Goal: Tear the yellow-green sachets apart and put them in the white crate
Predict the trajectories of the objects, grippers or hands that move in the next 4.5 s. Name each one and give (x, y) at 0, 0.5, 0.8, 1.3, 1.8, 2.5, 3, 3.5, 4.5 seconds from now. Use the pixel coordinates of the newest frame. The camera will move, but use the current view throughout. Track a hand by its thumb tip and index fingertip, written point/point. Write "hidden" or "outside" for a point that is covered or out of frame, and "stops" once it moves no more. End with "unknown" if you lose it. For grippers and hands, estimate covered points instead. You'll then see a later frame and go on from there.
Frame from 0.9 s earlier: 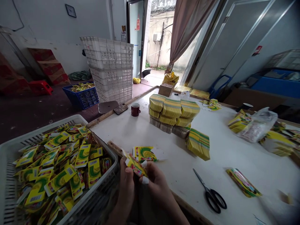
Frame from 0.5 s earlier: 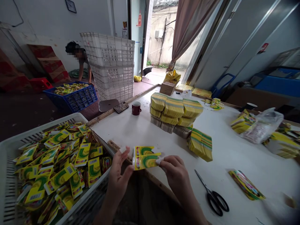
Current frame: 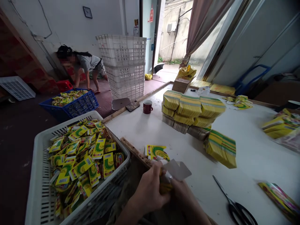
yellow-green sachet: (166, 181) (162, 173) (154, 169) (150, 158) (67, 197) stops
yellow-green sachet: (157, 153) (157, 153) (157, 153) (157, 153) (159, 154) (152, 160) (161, 176) (165, 180) (159, 178)
left hand: (167, 192)/(164, 164) (158, 179)/(155, 159) (157, 177)/(153, 160) (153, 165)/(146, 152) (131, 154)/(138, 153) (147, 160)/(148, 155) (169, 191)/(160, 164) (165, 189)/(162, 172) (160, 190)/(158, 162)
right hand: (165, 168)/(161, 156) (167, 173)/(161, 159) (165, 174)/(155, 165) (160, 168)/(165, 150) (170, 161)/(167, 151) (160, 170)/(159, 166) (171, 178)/(168, 172) (163, 175)/(158, 160) (162, 184)/(159, 163)

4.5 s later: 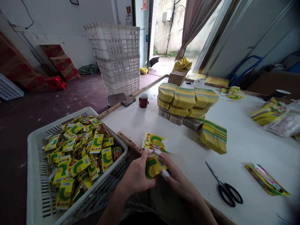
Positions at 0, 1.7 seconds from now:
yellow-green sachet: (155, 166) (102, 168)
yellow-green sachet: (155, 141) (145, 155)
right hand: (158, 172)/(154, 154) (150, 164)/(150, 157)

